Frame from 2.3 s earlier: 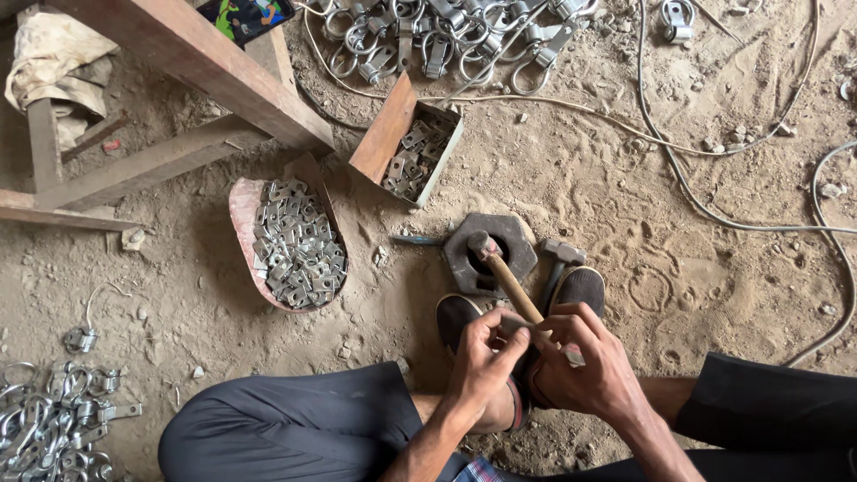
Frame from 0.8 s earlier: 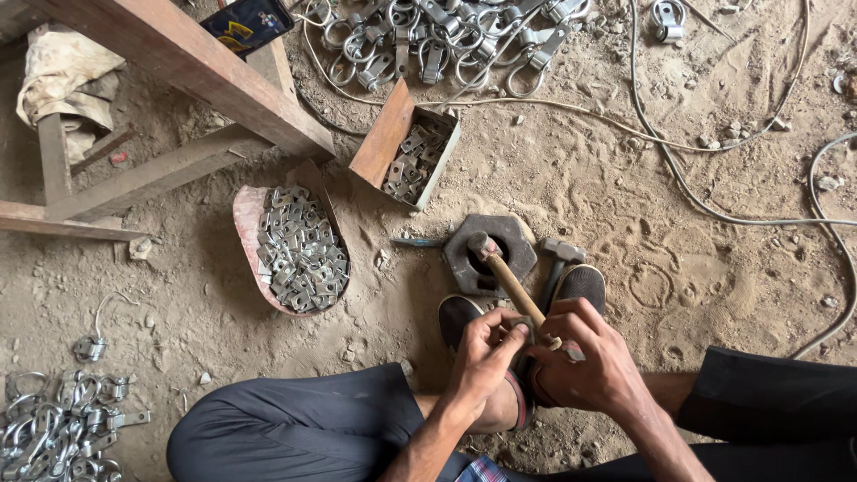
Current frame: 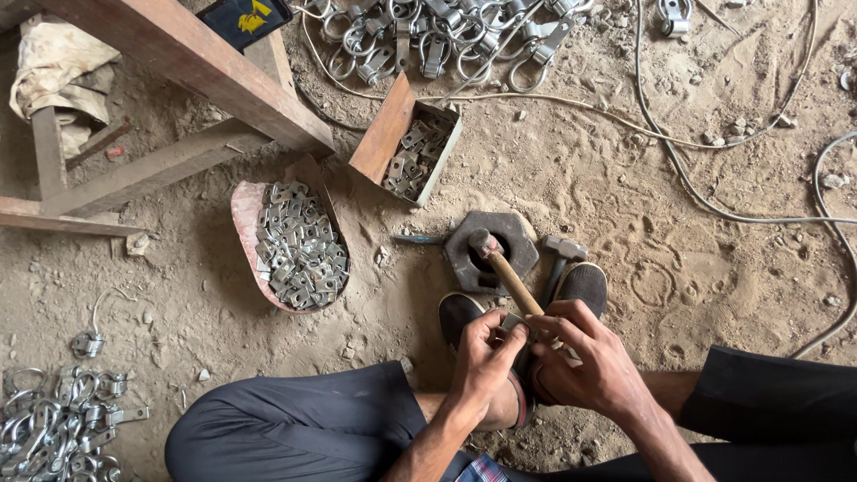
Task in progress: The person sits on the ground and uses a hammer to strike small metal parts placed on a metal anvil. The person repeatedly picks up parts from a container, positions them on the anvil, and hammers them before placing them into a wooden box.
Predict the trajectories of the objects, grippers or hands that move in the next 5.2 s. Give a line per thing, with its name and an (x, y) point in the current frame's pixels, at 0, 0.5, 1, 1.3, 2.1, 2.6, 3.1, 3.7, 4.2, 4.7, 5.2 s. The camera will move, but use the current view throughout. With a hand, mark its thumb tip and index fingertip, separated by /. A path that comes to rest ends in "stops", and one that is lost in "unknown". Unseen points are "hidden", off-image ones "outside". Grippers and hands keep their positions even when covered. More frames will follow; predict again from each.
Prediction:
small metal plate with hole: (513, 323) (523, 319) (526, 323) (526, 330) (516, 319) (533, 332) (511, 317) (517, 325) (515, 319) (524, 315) (519, 312)
right hand: (538, 350)/(533, 321) (539, 349)/(543, 318) (538, 345)/(533, 317) (539, 350)/(545, 328) (541, 343)/(540, 327) (532, 356)/(530, 318) (538, 345)/(538, 328) (531, 352)/(534, 322) (540, 342)/(541, 329) stops

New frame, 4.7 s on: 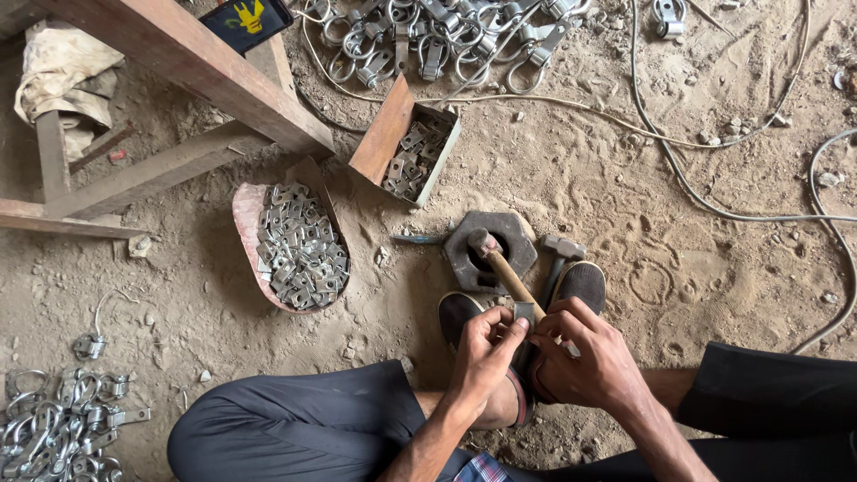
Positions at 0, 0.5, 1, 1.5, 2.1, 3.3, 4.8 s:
right hand: (538, 344)/(543, 330) (538, 342)/(546, 330) (534, 348)/(543, 303) (535, 346)/(546, 319) (533, 351)/(541, 318) (531, 350)/(538, 295) (539, 336)/(539, 313)

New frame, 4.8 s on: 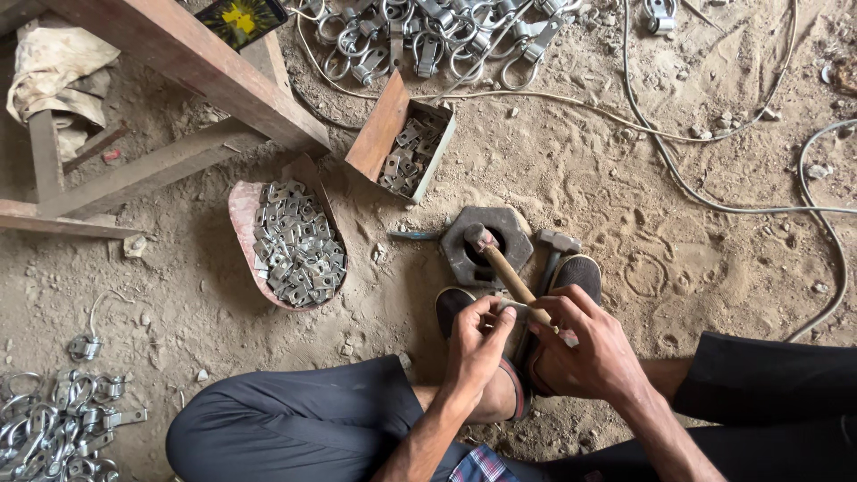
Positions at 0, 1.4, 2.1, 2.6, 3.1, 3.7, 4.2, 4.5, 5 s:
small metal plate with hole: (513, 307) (487, 288) (469, 292) (465, 293) (450, 298) (406, 232) hidden hidden hidden
left hand: (514, 310)/(518, 314) (472, 287)/(492, 289) (464, 312)/(469, 282) (460, 322)/(464, 288) (446, 315)/(448, 293) (369, 221)/(389, 221) (330, 221)/(314, 210) (335, 240)/(320, 225) (327, 229)/(320, 228)

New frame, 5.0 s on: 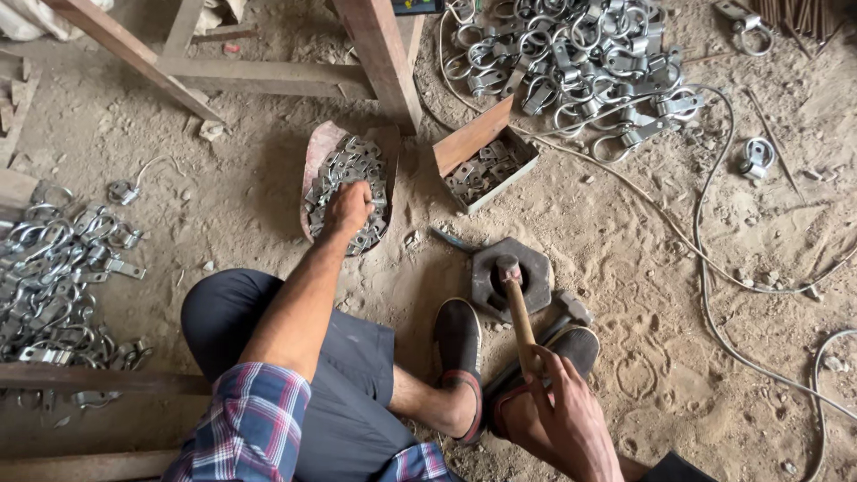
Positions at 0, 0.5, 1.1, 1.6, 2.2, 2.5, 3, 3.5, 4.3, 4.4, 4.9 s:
wooden-handled hammer: (520, 313) (517, 312) (517, 308) (509, 294) (510, 297) stops
small metal plate with hole: hidden (424, 163) (460, 210) (472, 223) (477, 262) (473, 251) (496, 255) stops
left hand: (370, 203)/(364, 199) (421, 165)/(419, 166) (445, 207)/(453, 207) (471, 228)/(474, 220) (478, 246)/(496, 251) (479, 260)/(493, 249) (490, 259)/(493, 249) stops
right hand: (529, 375)/(534, 347) (525, 375)/(533, 346) (531, 346)/(544, 336) (503, 324)/(523, 297) (498, 328)/(521, 297) (500, 330)/(530, 290) (500, 331)/(526, 295) (503, 327)/(527, 294) (482, 335)/(512, 285) stops

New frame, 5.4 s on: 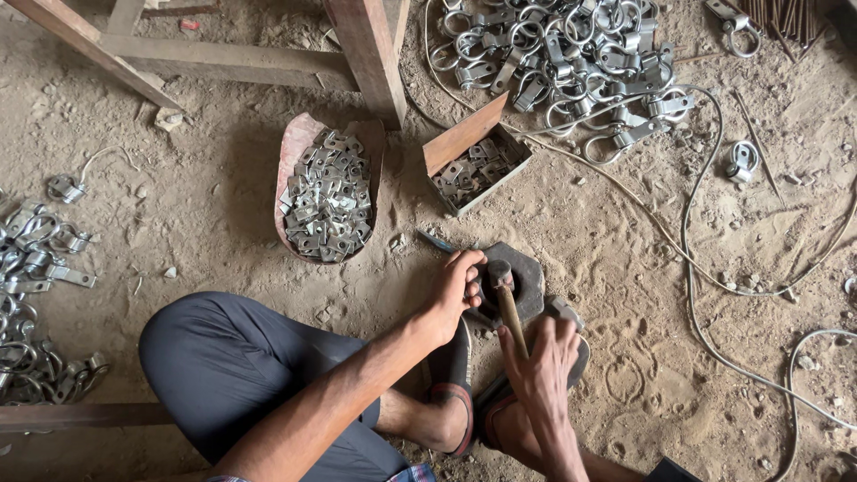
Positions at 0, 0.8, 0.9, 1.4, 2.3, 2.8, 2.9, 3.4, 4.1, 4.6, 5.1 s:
wooden-handled hammer: (510, 316) (516, 322) (516, 322) (516, 322) (516, 322) (515, 320) (517, 324) (535, 320) (538, 311) (533, 313) (542, 293)
small metal plate with hole: (478, 277) hidden hidden hidden (483, 288) (459, 265) (460, 262) (463, 257) (485, 258) (486, 257) (486, 246)
left hand: (479, 256)/(484, 264) (508, 330)/(526, 354) (504, 333)/(518, 356) (521, 319)/(568, 367) (455, 261)/(489, 263) (470, 275)/(459, 250) (473, 269)/(463, 247) (473, 266)/(463, 241) (496, 267)/(480, 243) (496, 268)/(477, 244) (495, 264)/(469, 225)
right hand: (495, 336)/(536, 323) (406, 460)/(462, 405) (408, 472)/(477, 384) (528, 413)/(558, 389) (420, 412)/(473, 331) (511, 354)/(528, 307) (504, 353)/(528, 311) (532, 347)/(544, 323) (524, 337)/(547, 316) (524, 335)/(539, 320) (536, 309)/(546, 323)

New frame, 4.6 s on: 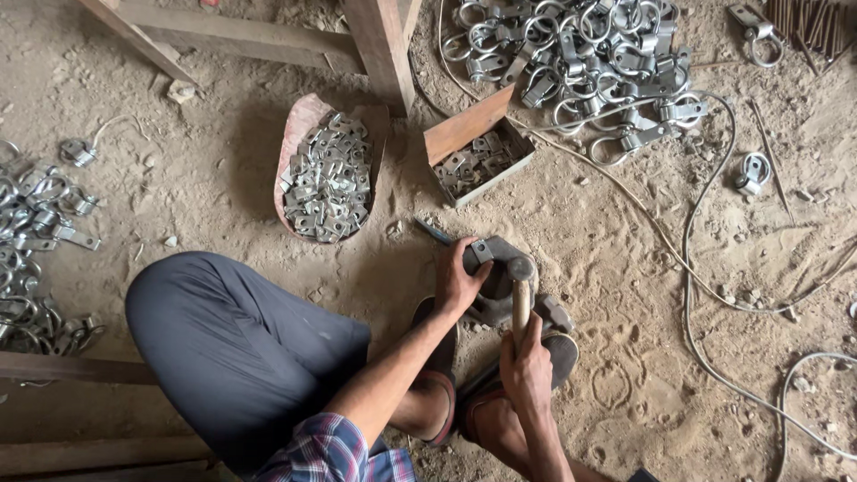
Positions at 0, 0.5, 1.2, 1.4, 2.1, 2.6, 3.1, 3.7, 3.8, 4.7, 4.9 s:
wooden-handled hammer: (521, 311) (532, 292) (505, 272) (518, 278) (529, 315) stops
left hand: (490, 264)/(473, 238) (489, 260)/(466, 219) (493, 268)/(462, 221) (489, 270)/(468, 228) (486, 264)/(474, 239) stops
right hand: (510, 332)/(527, 318) (525, 307)/(535, 323) (499, 290)/(515, 301) (513, 299)/(528, 310) (518, 336)/(528, 337) (519, 329)/(537, 326) (520, 329)/(534, 329) stops

